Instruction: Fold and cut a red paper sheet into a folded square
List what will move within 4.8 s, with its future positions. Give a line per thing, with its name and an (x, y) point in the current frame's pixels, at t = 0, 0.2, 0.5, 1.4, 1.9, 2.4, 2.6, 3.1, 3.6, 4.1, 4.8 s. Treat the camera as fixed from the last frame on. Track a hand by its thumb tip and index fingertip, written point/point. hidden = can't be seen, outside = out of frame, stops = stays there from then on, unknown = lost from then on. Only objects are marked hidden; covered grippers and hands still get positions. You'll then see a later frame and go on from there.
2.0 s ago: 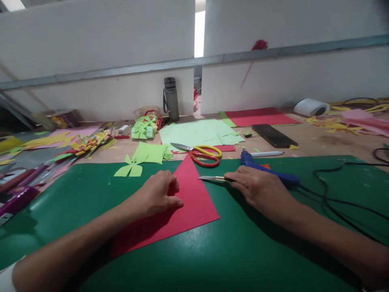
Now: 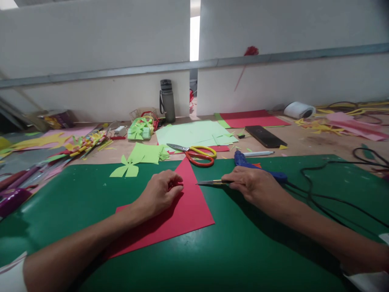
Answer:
yellow craft knife: (221, 182) (222, 181) (222, 185) (222, 197) (221, 198) (222, 202) (220, 202) (212, 207) (206, 209) (194, 213) (168, 222)
left hand: (181, 186)/(182, 185) (181, 187)/(182, 187) (182, 193)/(181, 189) (179, 181)/(178, 182) (182, 181)/(177, 180) stops
right hand: (231, 180)/(223, 182) (232, 180)/(224, 182) (228, 183)/(222, 188) (227, 196)/(220, 200) (227, 196)/(221, 202) (229, 202)/(226, 210) (225, 202)/(223, 210) (217, 206)/(215, 214) (209, 209)/(208, 217) (197, 213)/(198, 222) (172, 223)/(176, 230)

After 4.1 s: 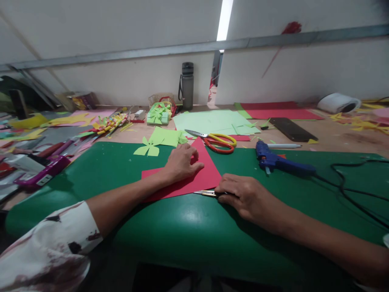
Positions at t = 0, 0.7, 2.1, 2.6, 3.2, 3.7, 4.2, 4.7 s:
red paper strip: hidden hidden hidden (180, 185) (182, 184) (176, 146) (167, 131) (162, 141)
yellow craft knife: (215, 193) (190, 198) (160, 212) (225, 155) (231, 165) (234, 162) (231, 158) (227, 147)
left hand: (202, 164)/(196, 162) (202, 164)/(197, 161) (174, 180)/(183, 176) (181, 172)/(179, 161) (184, 175)/(181, 168) (178, 137)/(178, 137) (166, 122)/(164, 121) (199, 170)/(200, 165)
right hand: (219, 193)/(219, 201) (195, 199)/(197, 206) (166, 210)/(170, 220) (229, 158)/(224, 153) (232, 164)/(225, 157) (238, 162)/(228, 153) (239, 161)/(227, 150) (221, 165)/(222, 167)

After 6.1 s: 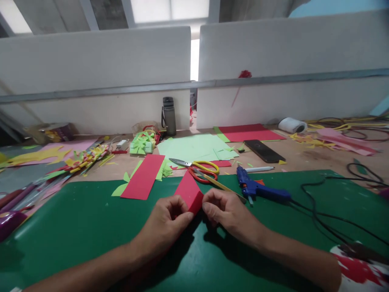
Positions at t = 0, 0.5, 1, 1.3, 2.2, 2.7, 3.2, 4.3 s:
large red paper sheet: (187, 199) (177, 239) (177, 243) (178, 247) (185, 214) (185, 218) (184, 232) (184, 222)
left hand: (195, 214)/(184, 219) (200, 226)/(191, 218) (203, 225)/(194, 221) (208, 228)/(196, 226) (187, 223)/(183, 215) (187, 240)/(183, 223) (186, 232)/(186, 237) (195, 247)/(185, 228)
right hand: (201, 202)/(204, 205) (201, 206)/(202, 212) (200, 205)/(202, 213) (200, 214)/(200, 213) (208, 192)/(210, 194) (207, 195)/(208, 196) (206, 199)/(207, 196) (205, 201)/(206, 201)

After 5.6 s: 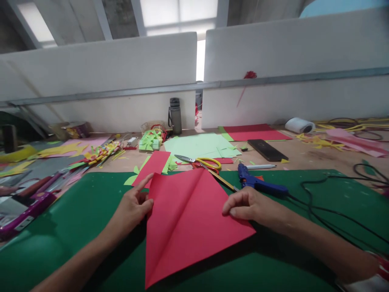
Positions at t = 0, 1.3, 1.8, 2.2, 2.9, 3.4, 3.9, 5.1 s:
large red paper sheet: (187, 217) (201, 225) (193, 223) (184, 229) (193, 213) (200, 212) (198, 213) (202, 211)
left hand: (156, 198)/(155, 180) (182, 288)/(199, 243) (173, 263)/(187, 243) (168, 274)/(177, 263) (161, 230)/(169, 216) (172, 212)/(172, 196) (169, 210)/(153, 183) (206, 230)/(201, 200)
right hand: (231, 216)/(225, 218) (238, 203)/(234, 204) (240, 199)/(226, 183) (234, 207)/(227, 181) (236, 229)/(239, 240) (229, 196)/(232, 175) (203, 199)/(204, 200) (203, 193)/(214, 201)

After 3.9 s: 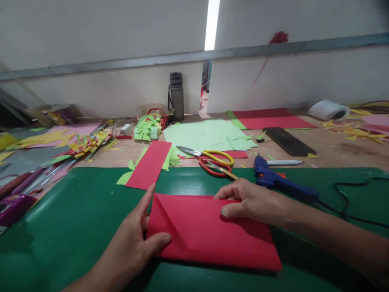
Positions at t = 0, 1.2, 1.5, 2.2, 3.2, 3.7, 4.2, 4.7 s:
large red paper sheet: (210, 231) (214, 223) (214, 225) (215, 226) (209, 229) stops
left hand: (171, 229)/(151, 185) (222, 258)/(211, 208) (221, 256)/(211, 206) (223, 257)/(211, 206) (220, 265)/(213, 214) (219, 265)/(213, 214) unknown
right hand: (217, 213)/(217, 210) (213, 198)/(226, 208) (213, 197)/(227, 207) (213, 196)/(226, 206) (248, 215)/(246, 200) (248, 215)/(252, 205) (248, 207)/(249, 202) (246, 205)/(239, 200)

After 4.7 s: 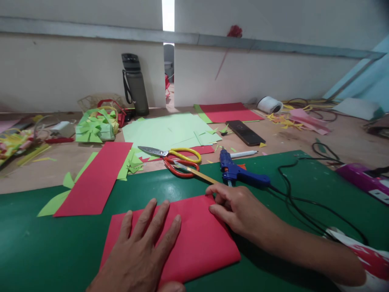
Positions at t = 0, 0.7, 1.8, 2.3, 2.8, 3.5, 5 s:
large red paper sheet: (177, 241) (178, 241) (178, 240) (183, 235) (175, 238) stops
left hand: (188, 286)/(180, 221) (192, 285)/(180, 220) outside/(184, 222) outside/(186, 221) outside/(190, 227) (183, 283)/(190, 229) outside/(223, 264)
right hand: (214, 205)/(206, 201) (210, 199)/(212, 205) (207, 193)/(211, 202) (205, 193)/(211, 200) (207, 193)/(210, 201) outside/(185, 261) outside/(204, 245)

